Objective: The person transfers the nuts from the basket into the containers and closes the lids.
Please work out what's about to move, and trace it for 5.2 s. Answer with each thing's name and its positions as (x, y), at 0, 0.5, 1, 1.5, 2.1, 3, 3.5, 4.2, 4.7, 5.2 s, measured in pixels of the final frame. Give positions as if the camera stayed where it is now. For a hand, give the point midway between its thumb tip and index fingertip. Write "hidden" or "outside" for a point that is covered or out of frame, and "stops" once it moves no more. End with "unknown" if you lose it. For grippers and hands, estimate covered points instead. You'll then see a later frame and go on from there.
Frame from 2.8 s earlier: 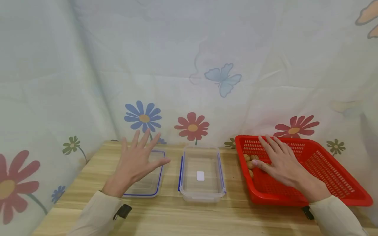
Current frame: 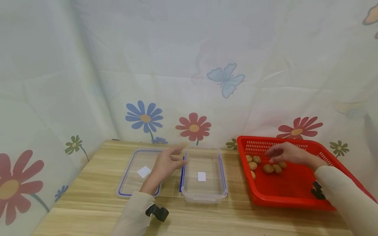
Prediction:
brown walnut: (268, 168) (268, 168) (267, 169) (267, 168) (266, 157) (256, 142) (246, 141) (222, 151) (206, 162) (197, 170)
right hand: (260, 158) (258, 163) (257, 165) (257, 165) (258, 154) (251, 141) (241, 138) (219, 148) (203, 159) (194, 166)

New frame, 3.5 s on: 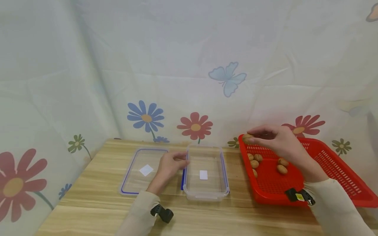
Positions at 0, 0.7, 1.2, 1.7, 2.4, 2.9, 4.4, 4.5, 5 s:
brown walnut: (248, 139) (224, 150) (208, 160) (200, 168) (196, 178) (194, 184) (193, 189) stops
right hand: (243, 137) (221, 147) (205, 158) (196, 165) (191, 175) (189, 179) (193, 171) (194, 169) (205, 158)

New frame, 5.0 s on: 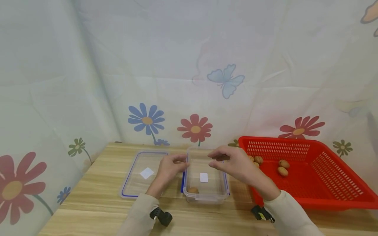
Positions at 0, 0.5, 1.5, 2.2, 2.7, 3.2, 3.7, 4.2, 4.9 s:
brown walnut: (283, 164) (283, 164) (283, 164) (283, 164) (283, 164) (283, 164) (282, 163) (281, 162) (272, 148)
right hand: (205, 160) (226, 147) (256, 137) (268, 144) (275, 151) (274, 156) (274, 160) (273, 160) (264, 147)

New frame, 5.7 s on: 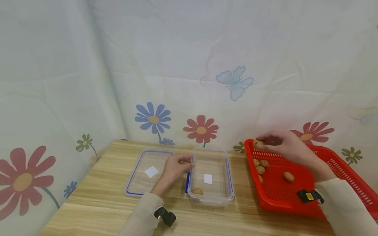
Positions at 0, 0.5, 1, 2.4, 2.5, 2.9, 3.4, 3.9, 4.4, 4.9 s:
brown walnut: (258, 144) (248, 147) (231, 156) (210, 183) (209, 185) (207, 189) (207, 191) (208, 193) stops
right hand: (252, 143) (242, 146) (226, 156) (205, 180) (204, 182) (202, 186) (203, 188) (203, 187) (209, 175) (229, 157)

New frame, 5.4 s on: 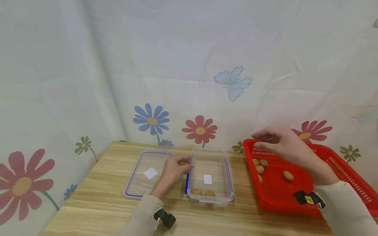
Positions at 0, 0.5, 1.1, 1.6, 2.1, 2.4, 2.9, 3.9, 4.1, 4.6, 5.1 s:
brown walnut: (288, 176) (288, 176) (288, 176) (288, 176) (288, 176) (288, 176) (287, 175) (280, 158) (277, 152) (268, 145) (259, 149)
right hand: (249, 142) (264, 140) (270, 147) (275, 155) (279, 164) (279, 168) (277, 170) (271, 156) (269, 151) (261, 143) (255, 147)

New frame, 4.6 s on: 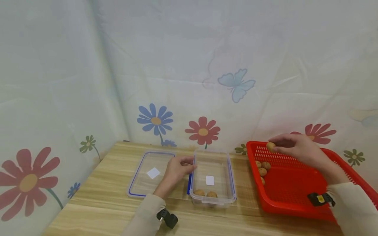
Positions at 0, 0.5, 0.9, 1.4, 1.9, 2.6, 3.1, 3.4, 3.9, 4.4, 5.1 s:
brown walnut: (272, 147) (263, 151) (252, 157) (238, 169) (227, 184) (224, 191) (223, 196) stops
right hand: (264, 146) (258, 149) (247, 156) (232, 167) (221, 182) (217, 189) (217, 191) (219, 187) (231, 174) (247, 161) (256, 155)

